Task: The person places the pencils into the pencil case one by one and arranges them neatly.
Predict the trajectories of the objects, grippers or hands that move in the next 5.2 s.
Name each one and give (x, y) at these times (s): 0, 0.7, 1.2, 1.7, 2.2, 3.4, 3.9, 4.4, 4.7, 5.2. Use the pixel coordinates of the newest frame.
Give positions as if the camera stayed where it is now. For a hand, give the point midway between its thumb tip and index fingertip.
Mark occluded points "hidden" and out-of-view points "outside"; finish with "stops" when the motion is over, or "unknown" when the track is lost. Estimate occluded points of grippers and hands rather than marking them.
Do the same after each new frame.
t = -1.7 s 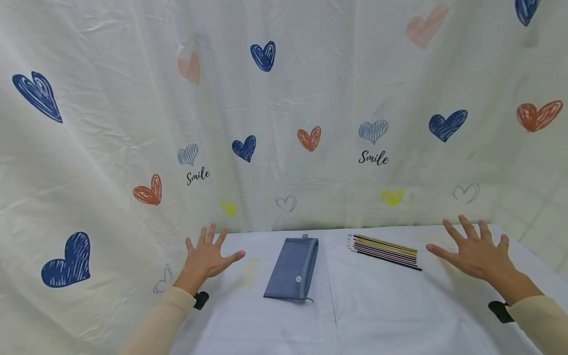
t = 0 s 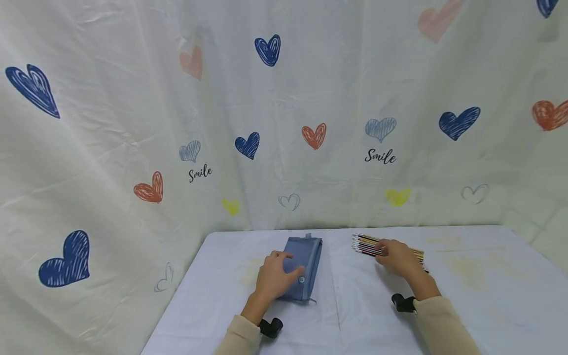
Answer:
black striped pencil: (375, 255) (375, 255) (386, 261) (387, 266) (386, 268) (375, 267) (360, 271) (341, 275) (332, 277) (318, 274)
right hand: (385, 255) (395, 260) (396, 260) (395, 264) (395, 266) (380, 261) (366, 260) (348, 267) (339, 268) (325, 262)

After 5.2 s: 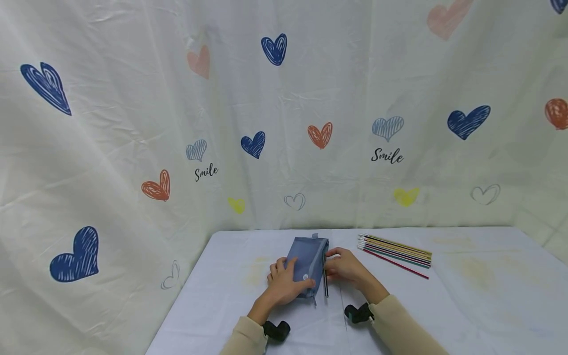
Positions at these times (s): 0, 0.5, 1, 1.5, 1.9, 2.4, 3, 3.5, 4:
right hand: (331, 262) (328, 259) (325, 259) (327, 259) (346, 252) (375, 251) (396, 255) (398, 262) (397, 266)

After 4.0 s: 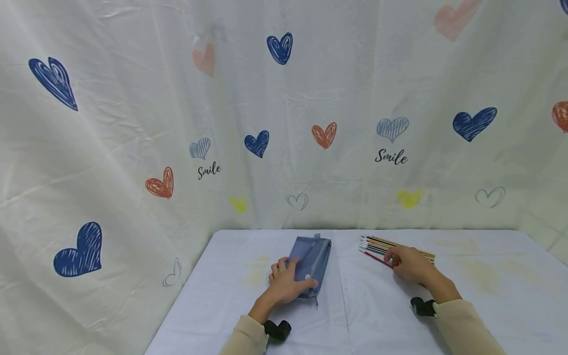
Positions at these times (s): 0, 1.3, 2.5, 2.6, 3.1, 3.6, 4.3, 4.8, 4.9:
red striped pencil: (393, 267) (391, 265) (368, 263) (366, 264) (353, 271) (342, 276) (327, 273) (323, 271) (322, 271)
right hand: (400, 267) (392, 263) (375, 256) (372, 257) (359, 266) (348, 270) (334, 267) (331, 263) (330, 262)

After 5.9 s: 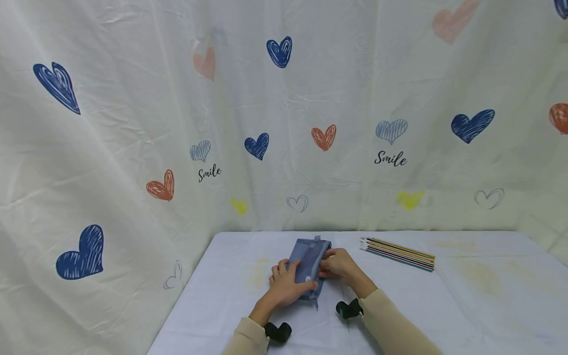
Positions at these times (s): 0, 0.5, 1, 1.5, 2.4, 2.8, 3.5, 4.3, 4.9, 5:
right hand: (328, 263) (352, 262) (374, 259) (394, 253) (408, 259) (409, 264) (406, 269) (401, 270) stops

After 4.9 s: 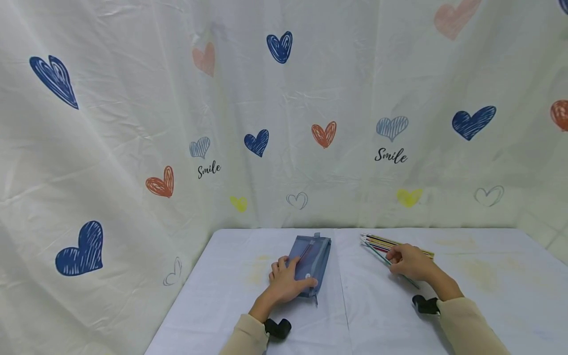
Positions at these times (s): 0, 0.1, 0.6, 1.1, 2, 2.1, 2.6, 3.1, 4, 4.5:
teal striped pencil: (391, 265) (392, 266) (390, 264) (382, 259) (365, 264) (363, 265) (356, 268) (348, 273) (333, 270) (324, 270)
right hand: (399, 267) (399, 267) (396, 264) (388, 258) (373, 264) (372, 265) (365, 268) (356, 272) (338, 267) (330, 265)

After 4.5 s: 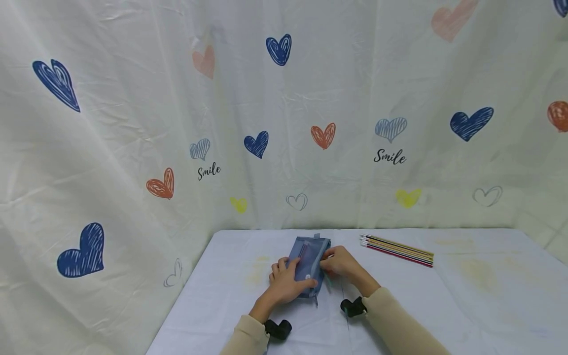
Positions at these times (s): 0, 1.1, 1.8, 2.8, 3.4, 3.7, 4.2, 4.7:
right hand: (330, 266) (330, 262) (370, 253) (401, 252) (404, 257) (404, 261) (400, 264) (397, 264)

